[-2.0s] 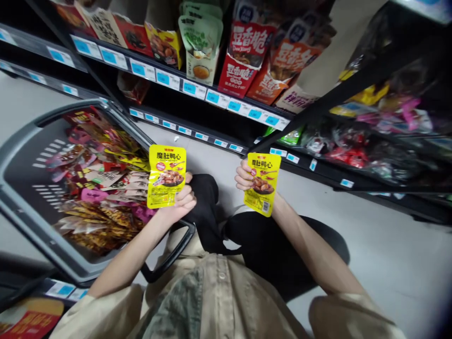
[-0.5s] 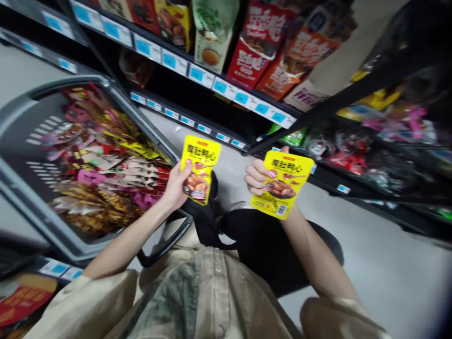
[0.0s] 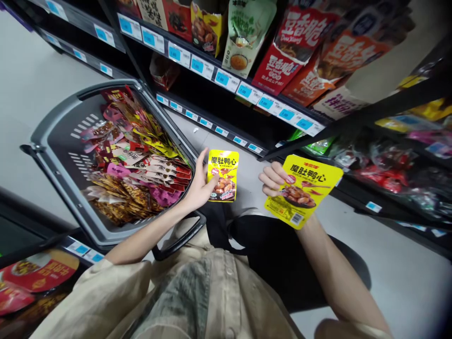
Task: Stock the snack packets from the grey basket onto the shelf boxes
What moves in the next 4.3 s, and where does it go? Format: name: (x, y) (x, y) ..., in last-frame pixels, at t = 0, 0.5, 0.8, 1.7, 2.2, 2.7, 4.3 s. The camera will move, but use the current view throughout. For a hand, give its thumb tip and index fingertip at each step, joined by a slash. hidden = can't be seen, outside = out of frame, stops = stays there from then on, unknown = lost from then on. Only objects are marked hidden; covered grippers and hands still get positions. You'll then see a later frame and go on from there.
yellow snack packet: (222, 176) (218, 176) (226, 190) (231, 171) (226, 167) (213, 34) hidden
yellow snack packet: (303, 191) (241, 177) (232, 180) (233, 169) (226, 165) (213, 25) hidden
left hand: (222, 174)/(215, 155) (223, 175)/(225, 165) (234, 194)/(230, 163) (221, 171)/(218, 162) (218, 167)/(210, 154) (214, 163)/(211, 148) unknown
right hand: (290, 176)/(286, 180) (250, 171)/(254, 169) (236, 184)/(246, 182) (241, 173)/(246, 164) (220, 176)/(225, 162) (203, 52)/(195, 32) (86, 138)/(109, 145)

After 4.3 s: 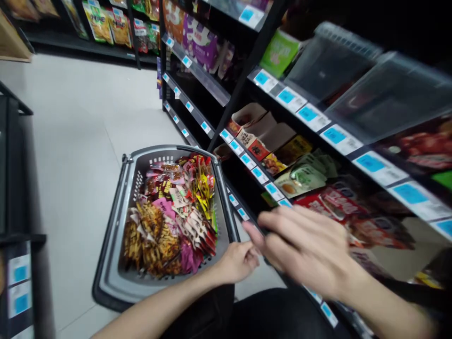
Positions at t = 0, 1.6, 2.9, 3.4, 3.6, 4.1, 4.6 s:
white and red snack packet: hidden hidden hidden hidden hidden (195, 209) (212, 205)
white and red snack packet: hidden hidden hidden hidden hidden (202, 220) (226, 204)
right hand: (250, 226)/(257, 235) (214, 231)/(206, 217) (217, 223)/(213, 223) (199, 242)/(201, 233) (199, 239)/(201, 233) (203, 231)/(202, 220) (222, 214)/(219, 212)

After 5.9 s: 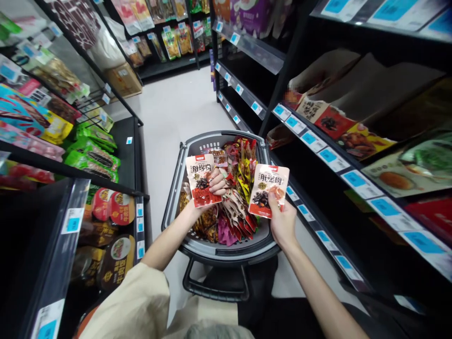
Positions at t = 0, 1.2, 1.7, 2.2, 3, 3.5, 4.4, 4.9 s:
white and red snack packet: (203, 180) (200, 181) (198, 179) (197, 179) (242, 182) (256, 206) (259, 194) (368, 86)
white and red snack packet: (269, 190) (264, 191) (307, 208) (313, 208) (307, 213) (263, 202) (263, 193) (374, 84)
left hand: (211, 166)/(212, 177) (211, 168)/(208, 178) (210, 167)/(207, 178) (211, 167)/(205, 178) (239, 177)/(239, 174) (259, 207)/(264, 193) (257, 201)/(259, 192) (254, 198)/(262, 190)
right hand: (270, 193)/(264, 192) (262, 195)/(264, 190) (289, 196)/(282, 197) (308, 195)/(284, 198) (302, 204)/(299, 201) (259, 204)/(277, 205) (254, 204)/(257, 195) (374, 91)/(361, 87)

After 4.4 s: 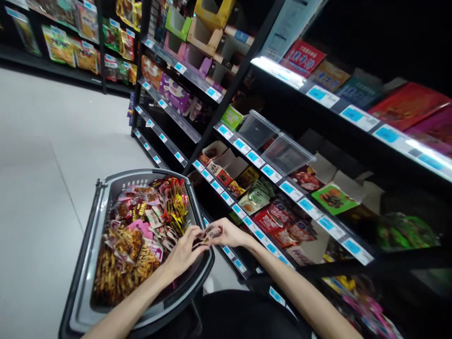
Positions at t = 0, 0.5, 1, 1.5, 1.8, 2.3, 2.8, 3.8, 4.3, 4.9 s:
white and red snack packet: (206, 236) (237, 167) (236, 168) (232, 171) (229, 174) hidden hidden hidden hidden hidden
white and red snack packet: (208, 234) (239, 167) (237, 168) (233, 171) (230, 173) hidden hidden hidden hidden hidden
red and clear crisp packet: hidden hidden hidden hidden hidden hidden hidden (192, 198) (213, 245) (213, 201)
red and clear crisp packet: hidden hidden hidden hidden hidden hidden hidden (190, 197) (209, 248) (196, 225)
left hand: (204, 243)/(204, 234) (197, 240)/(202, 231) (195, 248)/(203, 242) (194, 249)/(203, 244) (194, 248)/(201, 246) (196, 251)/(199, 249) (195, 259)/(196, 259) (198, 255)/(200, 254) (206, 255)/(205, 236) (204, 234)/(199, 223)
right hand: (207, 247)/(204, 238) (240, 171)/(235, 166) (236, 172)/(236, 168) unknown

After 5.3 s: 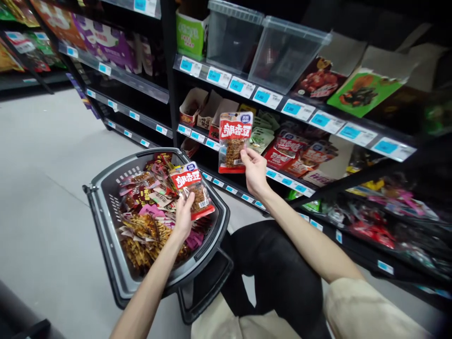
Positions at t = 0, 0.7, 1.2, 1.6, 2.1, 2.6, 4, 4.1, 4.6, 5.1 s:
red and clear crisp packet: (234, 142) (228, 146) (225, 151) (250, 152) (244, 155) (297, 158) (357, 160) (355, 160) (319, 144) (293, 135)
red and clear crisp packet: (192, 191) (193, 190) (160, 206) (174, 201) (197, 199) (180, 185) (188, 177) stops
left hand: (195, 191)/(195, 187) (184, 188)/(192, 189) (176, 196)/(174, 203) (182, 191)/(184, 203) (190, 198)/(191, 201) (184, 196)/(179, 195) (299, 159)/(295, 156) (287, 158)/(288, 154) (283, 160)/(282, 156) (281, 162)/(281, 155)
right hand: (241, 148)/(237, 149) (235, 151)/(232, 152) (230, 156)/(231, 158) (230, 159)/(236, 167) (236, 162)/(241, 168) (288, 164)/(294, 164) (331, 158)/(332, 157) (331, 159)/(334, 158) (307, 147)/(308, 145) (288, 146)/(289, 143)

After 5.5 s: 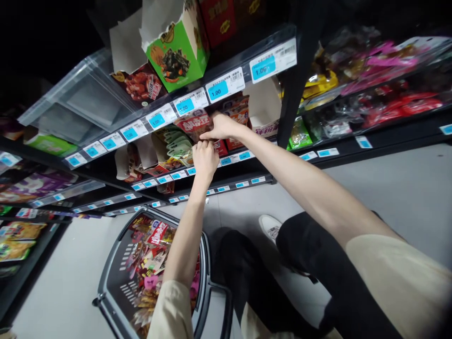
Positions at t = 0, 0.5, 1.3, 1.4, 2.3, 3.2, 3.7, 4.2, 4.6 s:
red and clear crisp packet: (156, 235) (156, 235) (156, 235) (156, 235) (152, 236) (196, 201) (201, 203) (200, 194) (195, 195)
left hand: (212, 150)/(213, 144) (212, 149)/(213, 145) (206, 152)/(211, 145) (206, 153)/(210, 144) (159, 233)/(154, 230) (187, 210)/(183, 200) (207, 216)/(201, 207) (202, 215)/(213, 215) (197, 214)/(205, 213)

